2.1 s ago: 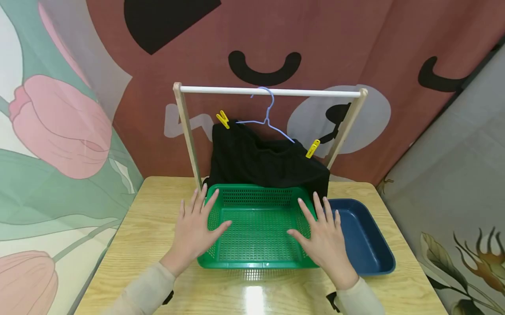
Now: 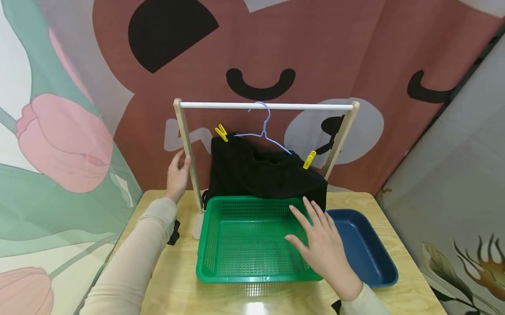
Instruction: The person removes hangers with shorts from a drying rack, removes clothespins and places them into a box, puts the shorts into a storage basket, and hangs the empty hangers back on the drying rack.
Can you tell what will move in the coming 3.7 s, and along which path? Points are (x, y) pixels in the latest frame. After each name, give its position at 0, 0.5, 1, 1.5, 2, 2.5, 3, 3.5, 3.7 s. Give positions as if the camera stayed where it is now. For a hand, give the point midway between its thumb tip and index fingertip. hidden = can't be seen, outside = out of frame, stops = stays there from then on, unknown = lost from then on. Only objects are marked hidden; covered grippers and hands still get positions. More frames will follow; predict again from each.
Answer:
light blue hanger: (264, 135) (264, 135) (264, 135) (264, 135) (264, 135) (266, 124) (271, 108) (278, 118) hidden
black shorts: (265, 175) (265, 175) (265, 175) (265, 175) (262, 174) (262, 169) (266, 163) (274, 169) hidden
yellow clothespin: (309, 160) (309, 160) (309, 160) (309, 160) (309, 161) (313, 150) (328, 134) (338, 143) hidden
yellow clothespin: (222, 133) (222, 133) (222, 133) (222, 133) (221, 134) (218, 126) (214, 113) (220, 125) hidden
right hand: (290, 222) (300, 199) (321, 172) (313, 172) (314, 172) (318, 163) (333, 149) (343, 158) unknown

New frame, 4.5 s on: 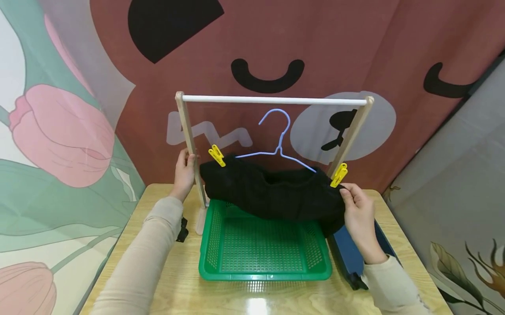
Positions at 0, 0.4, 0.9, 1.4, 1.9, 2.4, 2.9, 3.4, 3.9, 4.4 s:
light blue hanger: (279, 151) (278, 166) (278, 169) (276, 172) (268, 181) (264, 186) (253, 189) stops
black shorts: (276, 194) (273, 205) (272, 207) (271, 208) (269, 210) (266, 212) (261, 213) stops
yellow clothespin: (339, 175) (335, 185) (335, 187) (334, 189) (329, 191) (324, 191) (313, 192) (313, 192) (310, 190) (310, 186)
yellow clothespin: (217, 156) (216, 173) (216, 175) (214, 180) (208, 191) (204, 205) (196, 209) stops
left hand: (195, 150) (191, 148) (189, 159) (198, 183) (206, 200) (206, 217) (197, 219) stops
right hand: (342, 188) (339, 196) (339, 198) (338, 198) (333, 199) (328, 199) (320, 200) (323, 192) (314, 176) (312, 184)

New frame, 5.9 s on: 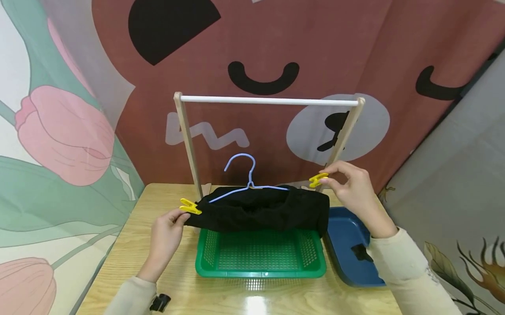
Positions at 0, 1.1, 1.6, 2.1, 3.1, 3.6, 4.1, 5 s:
yellow clothespin: (318, 180) (350, 184) (350, 205) (351, 223) (345, 245) stops
right hand: (324, 178) (356, 186) (353, 204) (353, 224) (350, 248) unknown

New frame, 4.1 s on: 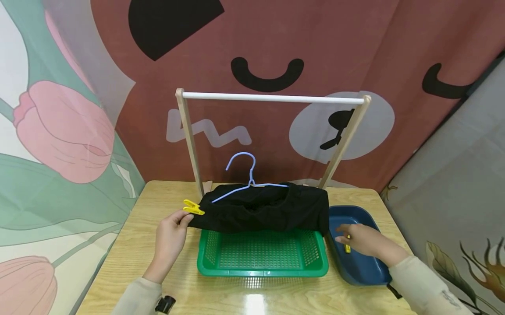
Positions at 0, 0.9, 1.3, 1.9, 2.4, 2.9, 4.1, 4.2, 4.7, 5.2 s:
black shorts: (260, 209) (260, 209) (260, 208) (272, 206) (271, 207) (269, 208) (270, 208) (269, 208) (267, 209) (262, 204)
yellow clothespin: (193, 207) (194, 208) (195, 208) (196, 207) (193, 208) (190, 207) (193, 208) (191, 208) (200, 212) (230, 229)
right hand: (337, 238) (307, 235) (271, 232) (211, 224) (193, 213) (193, 209) (199, 211) (198, 211) (203, 218) (225, 231)

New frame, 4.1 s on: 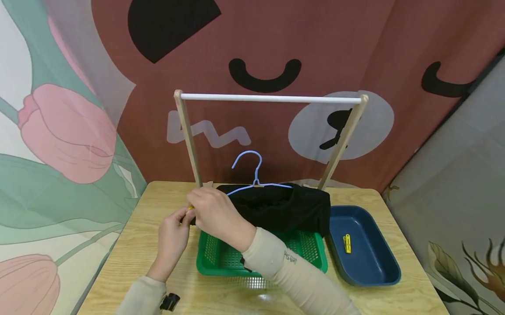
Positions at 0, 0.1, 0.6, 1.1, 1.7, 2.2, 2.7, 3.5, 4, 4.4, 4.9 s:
yellow clothespin: (191, 207) (189, 208) (198, 212) (226, 228) (261, 227) (291, 236) (317, 231) (354, 232) (359, 237) (361, 244) (351, 260)
right hand: (197, 210) (196, 210) (201, 217) (222, 231) (258, 229) (288, 240) (317, 235) (353, 235) (359, 242) (360, 247) (360, 248)

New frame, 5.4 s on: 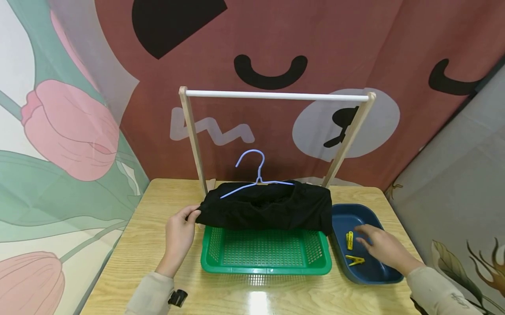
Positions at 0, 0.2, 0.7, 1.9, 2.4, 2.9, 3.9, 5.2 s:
left hand: (202, 209) (202, 209) (203, 209) (202, 208) (202, 208) (202, 208) (214, 193) (236, 184)
right hand: (357, 236) (354, 229) (353, 207) (318, 183) (304, 187) (303, 191) (308, 184) (297, 184)

